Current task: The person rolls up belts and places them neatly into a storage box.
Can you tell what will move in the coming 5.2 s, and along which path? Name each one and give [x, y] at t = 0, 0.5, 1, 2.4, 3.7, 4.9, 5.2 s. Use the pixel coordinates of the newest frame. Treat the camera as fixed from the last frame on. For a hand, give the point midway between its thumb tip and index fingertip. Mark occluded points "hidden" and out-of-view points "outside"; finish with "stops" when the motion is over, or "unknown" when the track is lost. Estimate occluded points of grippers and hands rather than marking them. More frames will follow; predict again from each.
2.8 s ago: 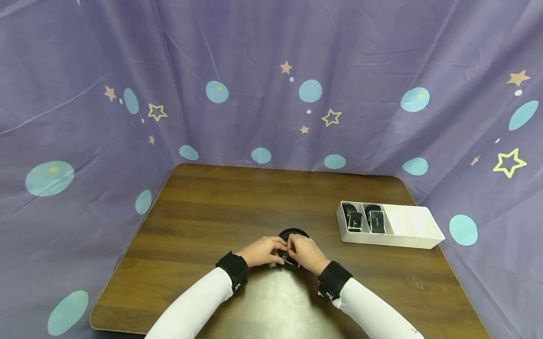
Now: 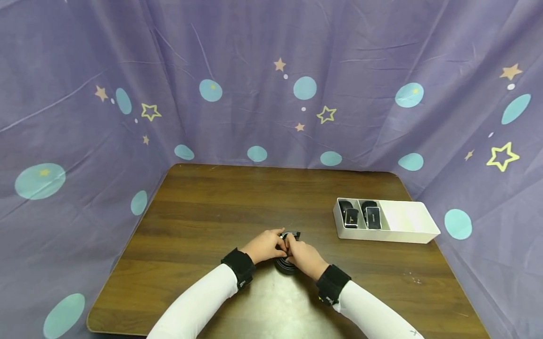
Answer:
black belt with silver buckle: [287, 258] [290, 256] [292, 257] [272, 243] [284, 252] [284, 237] [297, 227]
left hand: [290, 256] [292, 257] [292, 258] [273, 245] [287, 260] [290, 275] [287, 288]
right hand: [292, 255] [293, 235] [291, 233] [294, 276] [291, 252] [290, 232] [304, 222]

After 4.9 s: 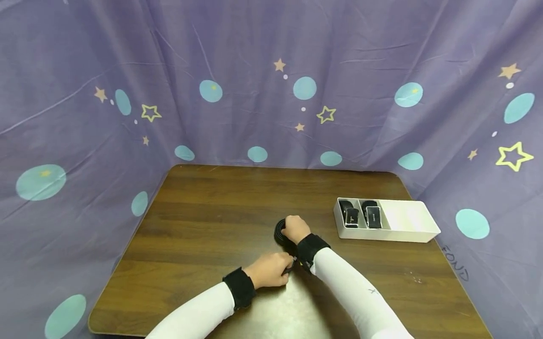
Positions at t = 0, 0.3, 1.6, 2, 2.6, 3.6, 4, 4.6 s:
black belt with silver buckle: [285, 237] [298, 227] [279, 259] [280, 260] [285, 261] [288, 257] [282, 259] [274, 253]
left hand: [291, 275] [288, 288] [274, 227] [292, 241] [290, 258] [291, 263] [284, 263] [276, 253]
right hand: [290, 232] [305, 222] [290, 259] [289, 260] [291, 253] [292, 233] [304, 220] [317, 239]

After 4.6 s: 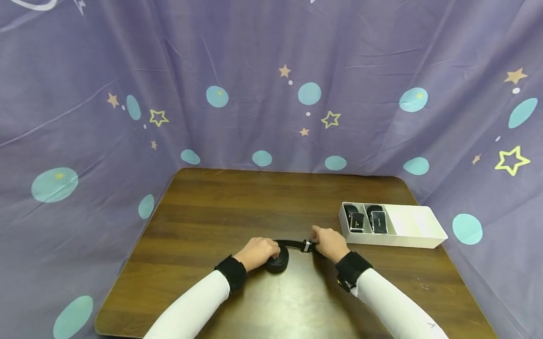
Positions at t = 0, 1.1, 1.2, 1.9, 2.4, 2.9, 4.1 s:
black belt with silver buckle: [278, 257] [287, 256] stops
left hand: [280, 257] [293, 254] [293, 254] [293, 267] [293, 266] [292, 266] [290, 272]
right hand: [322, 244] [297, 271] [295, 268] [295, 265] [295, 255] [290, 249] [288, 254]

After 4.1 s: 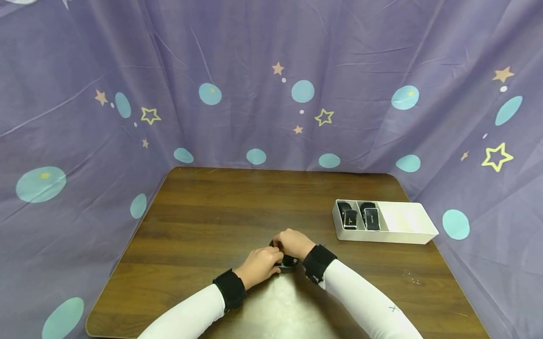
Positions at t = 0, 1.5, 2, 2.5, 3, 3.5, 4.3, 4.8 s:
black belt with silver buckle: [284, 255] [280, 247] [275, 250] [272, 249] [273, 249] [274, 248] [279, 246] [280, 246]
left hand: [284, 270] [286, 275] [266, 272] [266, 236] [271, 233] [283, 237] [290, 233] [291, 233]

